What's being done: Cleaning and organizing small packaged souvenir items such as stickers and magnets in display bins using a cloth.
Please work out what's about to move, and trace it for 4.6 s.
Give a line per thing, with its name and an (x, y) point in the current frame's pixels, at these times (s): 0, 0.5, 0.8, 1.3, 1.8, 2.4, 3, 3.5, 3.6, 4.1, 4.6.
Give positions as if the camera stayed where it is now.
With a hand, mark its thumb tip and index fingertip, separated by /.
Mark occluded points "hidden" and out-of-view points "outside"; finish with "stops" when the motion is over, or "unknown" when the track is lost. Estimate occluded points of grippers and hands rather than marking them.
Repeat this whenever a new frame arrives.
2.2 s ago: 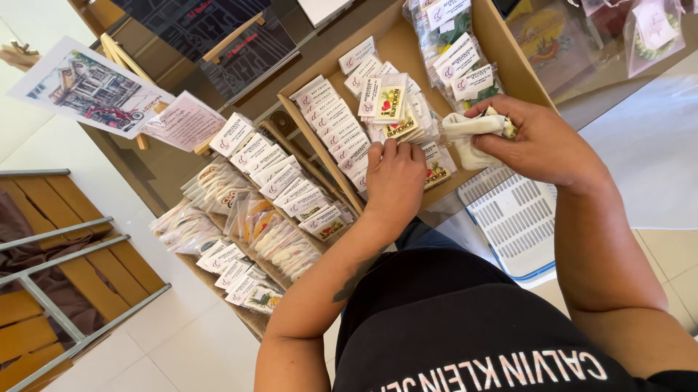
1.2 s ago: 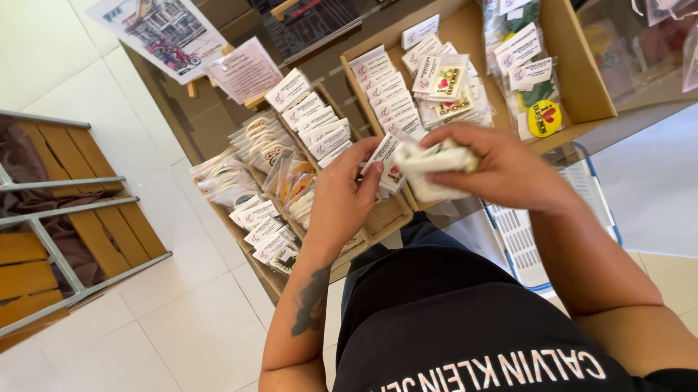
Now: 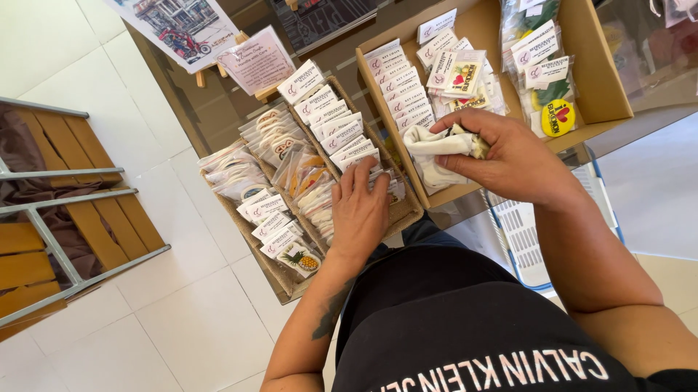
white cloth: (438, 150) (536, 109) (544, 111) (533, 116) (532, 118) (470, 129) (441, 144) (441, 144) (442, 143) (451, 146) (483, 153)
packaged red-heart magnet: (390, 191) (382, 193) (376, 195) (376, 195) (376, 195) hidden hidden hidden hidden hidden hidden
packaged red-heart magnet: hidden (477, 147) (477, 147) (477, 147) (482, 154) (410, 158) (385, 196) (396, 192) (396, 191) (386, 188) hidden
left hand: (387, 192)/(385, 181) (429, 151)/(431, 133) (451, 145)/(454, 133) (449, 149)/(448, 140) (462, 151)/(459, 146) (395, 165)/(391, 147) (377, 202)/(379, 188) (395, 207)/(393, 182) (395, 204)/(392, 180) (392, 203)/(378, 180) (429, 170)/(431, 148)
right hand: (439, 166)/(434, 138) (532, 125)/(533, 90) (542, 124)/(541, 91) (534, 127)/(531, 96) (533, 131)/(530, 99) (475, 146)/(466, 115) (444, 157)/(438, 130) (444, 158)/(438, 132) (444, 158)/(438, 132) (453, 163)/(444, 135) (491, 167)/(482, 138)

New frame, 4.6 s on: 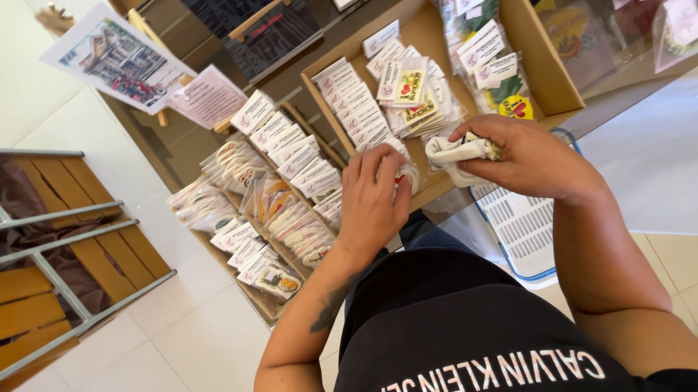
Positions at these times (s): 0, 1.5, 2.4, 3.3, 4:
white cloth: (458, 156) (449, 127) (408, 169) (465, 164) (481, 146)
packaged red-heart magnet: (416, 111) (378, 171) (373, 214) hidden (372, 217)
packaged red-heart magnet: (404, 84) (404, 84) (404, 84) (404, 84) (425, 104)
left hand: (405, 179)/(404, 158) (366, 170)/(366, 143) (362, 221)/(366, 210) (404, 148)/(400, 124) (408, 107)/(402, 97)
right hand: (468, 169)/(456, 141) (440, 139)/(443, 105) (409, 181)/(402, 156) (469, 175)/(464, 149) (483, 158)/(480, 130)

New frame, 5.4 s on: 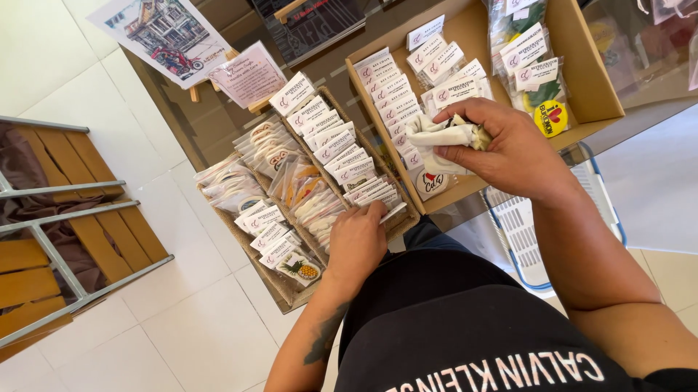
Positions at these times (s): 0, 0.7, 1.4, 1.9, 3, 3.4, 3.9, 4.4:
white cloth: (441, 142) (458, 146) (498, 142) (505, 125) (446, 152) (454, 163) (485, 162) (504, 140)
packaged red-heart magnet: (456, 96) (456, 96) (444, 102) (451, 103) (395, 212) (400, 212) (392, 224) (392, 224)
packaged red-heart magnet: hidden hidden hidden hidden (447, 103) (447, 103) (447, 103) (429, 106)
left hand: (382, 223)/(383, 216) (388, 201)/(386, 190) (431, 117)/(422, 80) (438, 108)/(434, 101) (386, 222)/(391, 215) (398, 221)/(395, 208) (436, 129)/(433, 107) (423, 113)/(421, 76)
right hand: (438, 153)/(437, 125) (459, 160)/(453, 135) (501, 152)/(499, 127) (501, 139)/(504, 110) (445, 166)/(441, 139) (454, 176)/(448, 148) (487, 173)/(480, 149) (507, 150)/(501, 128)

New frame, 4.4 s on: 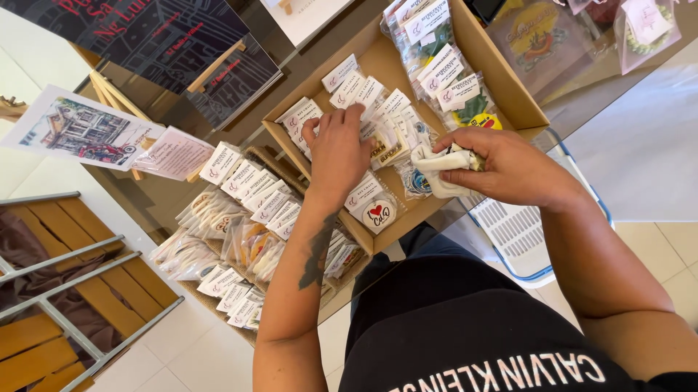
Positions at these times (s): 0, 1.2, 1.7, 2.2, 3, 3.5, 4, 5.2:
white cloth: (443, 168) (366, 226) (365, 223) (358, 227) (369, 238) (376, 244) (431, 180) (471, 128)
packaged red-heart magnet: (374, 138) (321, 231) (322, 226) (322, 232) (323, 225) (323, 225) (323, 225) hidden
left hand: (371, 144)/(361, 110) (324, 236)/(324, 225) (312, 250)/(316, 241) (325, 258)/(329, 252) (309, 248)/(297, 241) (309, 234)/(314, 228) (308, 244)/(311, 226) (376, 139)/(375, 134)
right hand: (446, 179)/(439, 155) (345, 221)/(342, 215) (344, 212)/(340, 205) (341, 211)/(336, 205) (348, 230)/(350, 211) (357, 239)/(352, 225) (417, 167)/(413, 159) (473, 133)/(466, 98)

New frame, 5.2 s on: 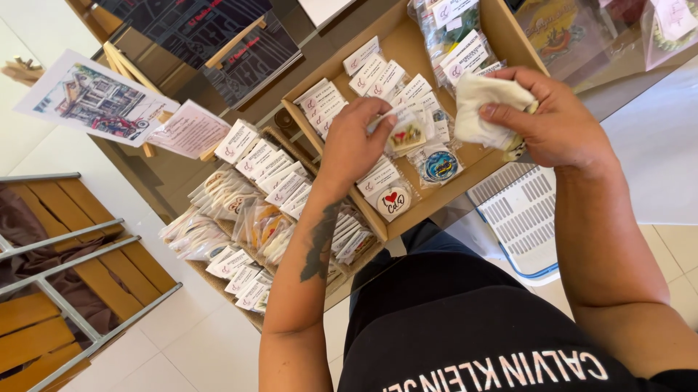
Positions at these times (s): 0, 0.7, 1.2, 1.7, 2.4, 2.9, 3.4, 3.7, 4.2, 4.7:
white cloth: (487, 111) (416, 128) (401, 147) (415, 150) (489, 108) (488, 109) (487, 110) (439, 155) (402, 208) (381, 242)
packaged red-heart magnet: (402, 128) (350, 188) (361, 238) (366, 240) (368, 251) stops
packaged red-heart magnet: hidden hidden hidden hidden (411, 130) (409, 132) (404, 117) (390, 161) (337, 221) (341, 240)
packaged red-heart magnet: hidden hidden hidden hidden hidden hidden (419, 104) (395, 141) (354, 205) (344, 226)
left hand: (390, 120)/(388, 115) (334, 192)/(330, 163) (345, 253)/(347, 229) (359, 237)/(352, 211) (399, 139)/(398, 100) (403, 138)/(399, 128) (390, 107)/(388, 92) (393, 166)/(379, 138) (329, 225)/(316, 199) (315, 231)/(326, 208)
right hand: (489, 116)/(483, 81) (420, 137)/(411, 106) (402, 158)/(389, 127) (418, 160)/(404, 127) (493, 113)/(485, 81) (491, 115)/(482, 81) (494, 108)/(487, 79) (426, 157)/(427, 119) (390, 196)/(364, 174) (357, 227)/(348, 218)

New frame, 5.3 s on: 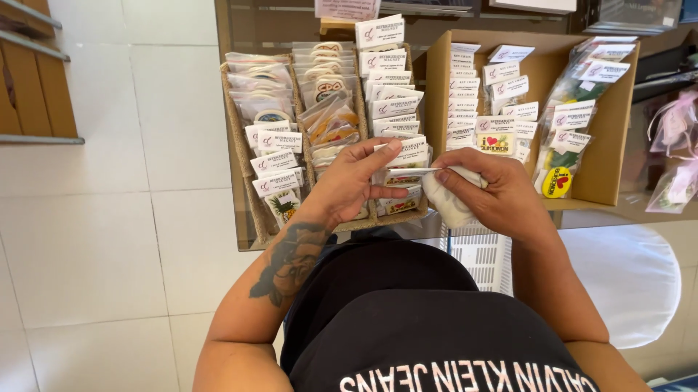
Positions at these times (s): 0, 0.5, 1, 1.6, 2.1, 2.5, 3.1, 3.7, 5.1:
white cloth: (449, 196) (470, 178) (458, 175) (439, 182) (436, 198) (452, 195) (441, 213) (452, 194) (472, 215)
packaged red-heart magnet: (399, 177) (368, 148) (371, 186) (372, 198) (374, 198) (367, 180) (361, 181) (372, 168) (410, 205)
packaged red-heart magnet: (412, 172) (428, 149) (420, 147) (405, 159) stops
left hand: (395, 145)/(404, 143) (378, 150)/(369, 135) (365, 200)/(376, 187) (368, 209)/(380, 198) (369, 209)/(384, 199) (365, 191)/(374, 181) (359, 193)/(368, 180) (373, 179)/(380, 166) (410, 213)/(409, 201)
right hand: (440, 175)/(435, 169) (460, 148)/(458, 140) (452, 142)/(453, 136) (432, 155)/(427, 149) (432, 174)/(413, 164) (448, 171)/(428, 153) (434, 196)/(428, 159) (446, 173)/(427, 137) (450, 198)/(447, 193)

